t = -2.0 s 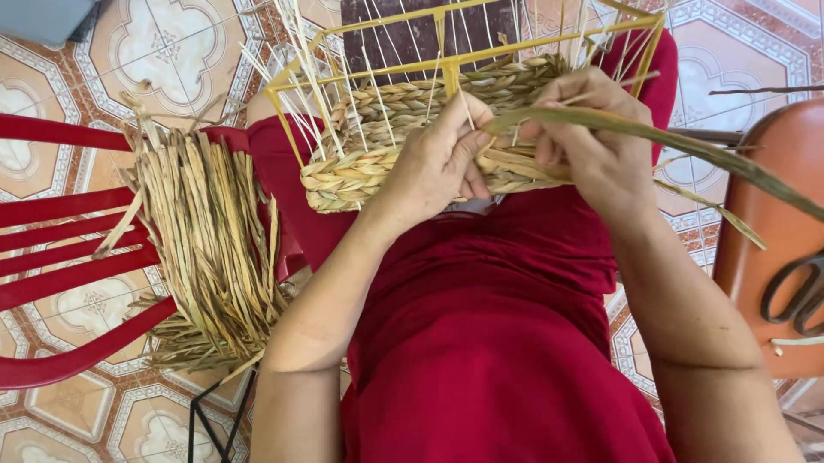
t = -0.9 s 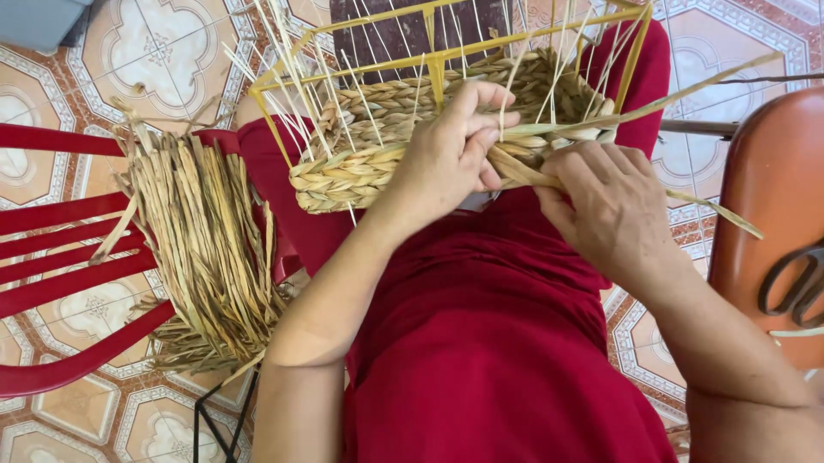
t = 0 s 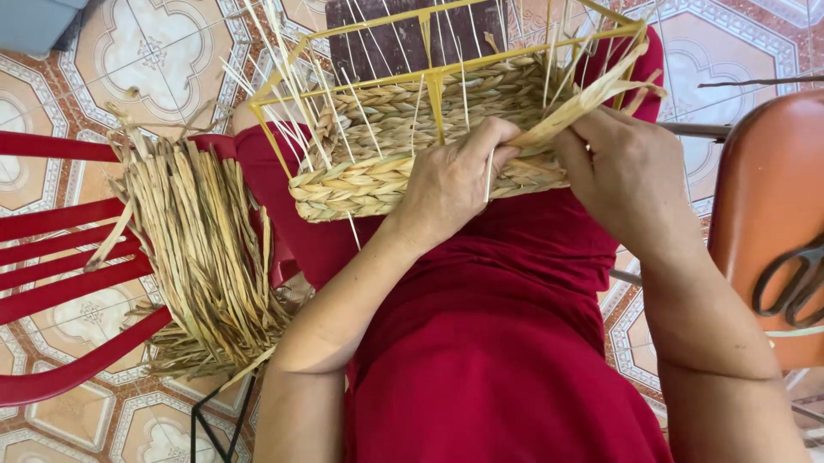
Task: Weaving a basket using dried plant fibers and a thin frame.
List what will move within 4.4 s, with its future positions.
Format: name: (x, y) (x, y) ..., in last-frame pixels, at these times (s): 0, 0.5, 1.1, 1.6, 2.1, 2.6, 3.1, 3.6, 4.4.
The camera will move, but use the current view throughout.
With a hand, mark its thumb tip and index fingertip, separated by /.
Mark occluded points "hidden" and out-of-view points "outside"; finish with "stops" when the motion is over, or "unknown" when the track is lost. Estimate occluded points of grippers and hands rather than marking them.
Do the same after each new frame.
left hand: (515, 151)/(507, 137) (525, 138)/(521, 130) (534, 126)/(533, 127) (537, 112)/(525, 105) (548, 125)/(537, 126) (542, 113)/(540, 101) (570, 128)/(569, 118) (542, 134)/(540, 94) (566, 124)/(551, 124)
right hand: (560, 128)/(562, 125) (608, 131)/(590, 124) (601, 151)/(623, 141) (547, 175)/(573, 161) (630, 121)/(641, 106) (592, 106)/(587, 112) (592, 139)/(608, 113) (594, 170)/(631, 146) (616, 127)/(610, 118)

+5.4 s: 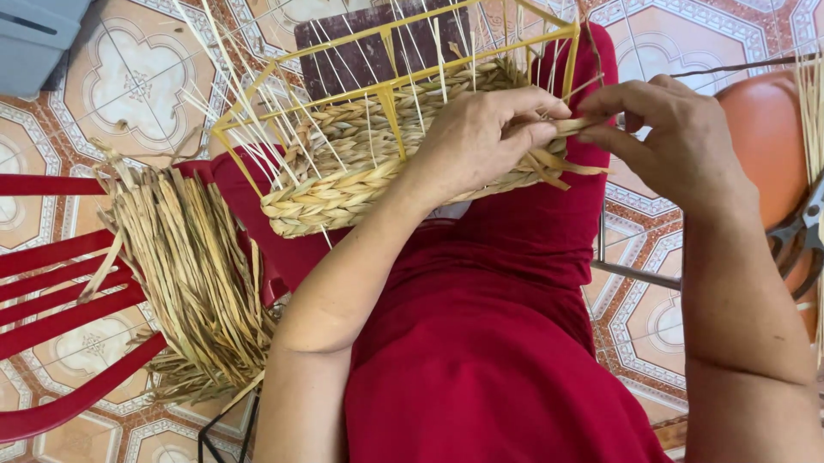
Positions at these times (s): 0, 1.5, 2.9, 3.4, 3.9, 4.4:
woven basket with yellow frame: (399, 129) (395, 122) (402, 122) (450, 115) (442, 114) (430, 116)
left hand: (552, 124)/(563, 113) (555, 126)/(536, 124) (337, 149)/(335, 117) (92, 293)/(86, 286) (172, 259)/(167, 262) (139, 242)/(152, 222)
right hand: (585, 136)/(593, 104) (571, 112)/(584, 103) (609, 81)/(605, 79) (617, 182)/(612, 187) (637, 176)/(633, 161) (612, 156)/(598, 154)

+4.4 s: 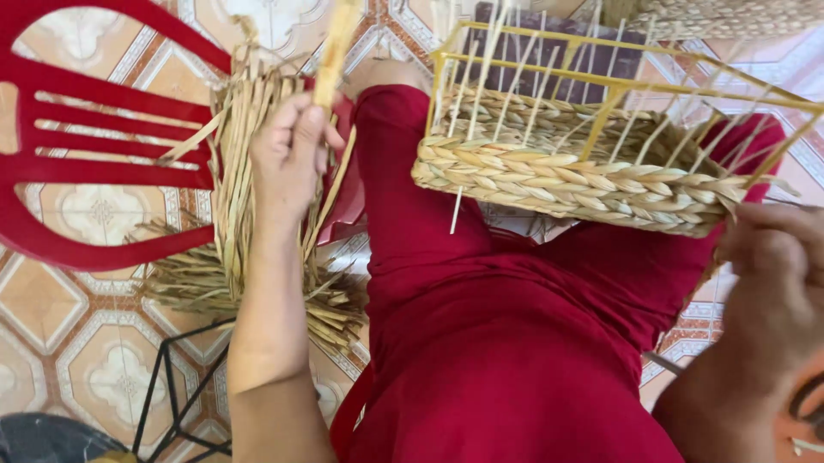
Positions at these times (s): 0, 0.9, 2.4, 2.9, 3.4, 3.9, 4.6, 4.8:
woven basket with yellow frame: (599, 131) (619, 126) (593, 126) (589, 123) (767, 126) (607, 194) (606, 225) (607, 222)
long dried fiber strand: (333, 58) hidden outside outside outside (615, 298) (677, 356) (674, 377)
left hand: (317, 110)/(334, 98) (787, 190)/(774, 180) (750, 176)/(744, 185) (778, 176)/(736, 188) (694, 77)/(619, 127) (477, 220)/(471, 215) (485, 243)/(489, 237) (492, 241)/(491, 231)
right hand: (774, 244)/(758, 236) outside (773, 245)/(784, 237) (798, 155)/(812, 138) outside (704, 301)/(718, 224) (738, 318)/(780, 287) (693, 327)/(682, 308)

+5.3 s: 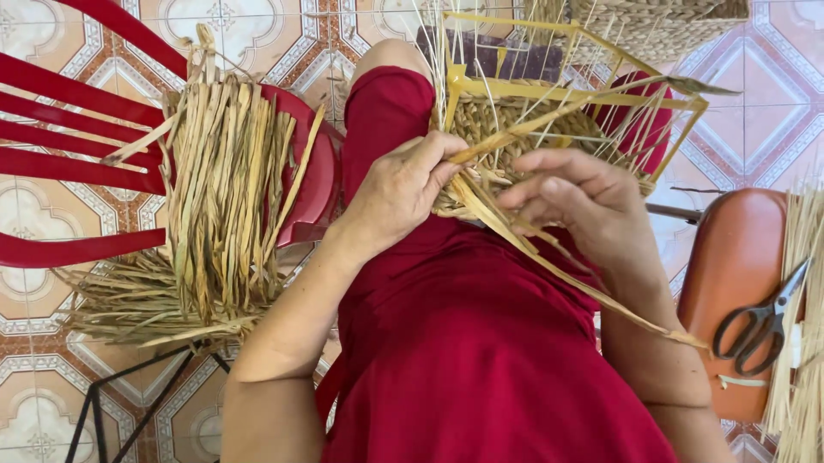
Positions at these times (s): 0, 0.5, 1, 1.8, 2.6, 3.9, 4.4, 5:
long dried fiber strand: (573, 283) (571, 285) (565, 297) (556, 289) (587, 304) (602, 322) (556, 343) (620, 233)
left hand: (459, 164)/(458, 146) (464, 165)/(458, 151) (459, 169)/(457, 155) (462, 163)/(452, 151) (488, 175)/(483, 163) (473, 156)/(485, 143) (461, 148)/(457, 133) (489, 173)/(480, 158)
right hand: (549, 177)/(521, 160) (495, 186)/(504, 173) (469, 188)/(482, 165) (522, 200)/(502, 188) (500, 170)/(510, 161) (542, 204)/(542, 190) (476, 269)/(477, 217) (533, 166)/(518, 141)

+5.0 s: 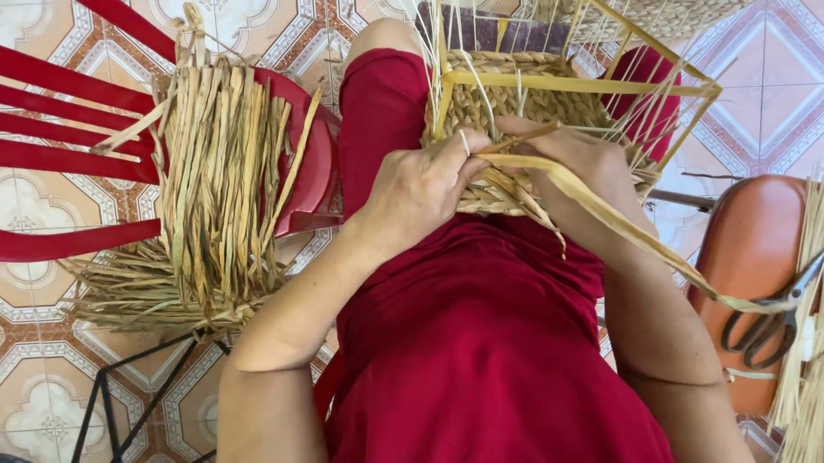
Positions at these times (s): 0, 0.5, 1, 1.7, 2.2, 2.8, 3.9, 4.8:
long dried fiber strand: (618, 223) (613, 172) (521, 172) hidden hidden hidden hidden hidden
left hand: (483, 160)/(474, 145) (490, 151)/(490, 144) (509, 158)/(510, 150) (501, 139)/(496, 125) (525, 156)/(509, 150) (513, 162)/(514, 150) (552, 173)/(534, 137) (560, 161)/(545, 157)
right hand: (528, 153)/(513, 127) (574, 189)/(555, 186) (529, 181)/(541, 175) (522, 201)/(527, 194) (586, 198)/(585, 188) (563, 174)/(568, 165) (542, 205)/(566, 180) (568, 199)/(577, 192)

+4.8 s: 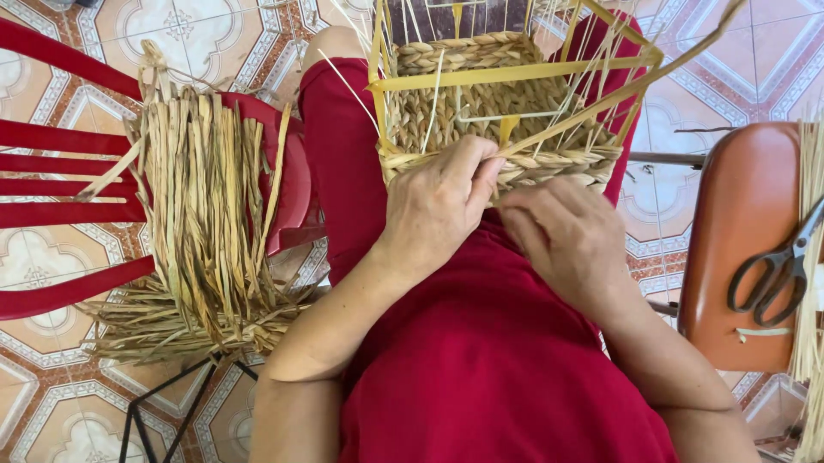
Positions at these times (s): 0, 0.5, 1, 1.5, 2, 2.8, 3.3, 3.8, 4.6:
left hand: (500, 160)/(484, 159) (495, 178)/(476, 179) (503, 160)/(501, 155) (397, 163)/(396, 146) (420, 156)/(406, 138) (406, 152)/(397, 137) (491, 187)/(526, 160) (526, 170)/(524, 160) (546, 165)/(558, 154)
right hand: (518, 196)/(524, 188) (497, 147)/(516, 141) (521, 143)/(520, 134) (549, 143)/(540, 123) (584, 137)/(580, 130) (795, 203)/(787, 192) (513, 217)/(514, 202) (541, 160)/(544, 135) (573, 167)/(587, 168)

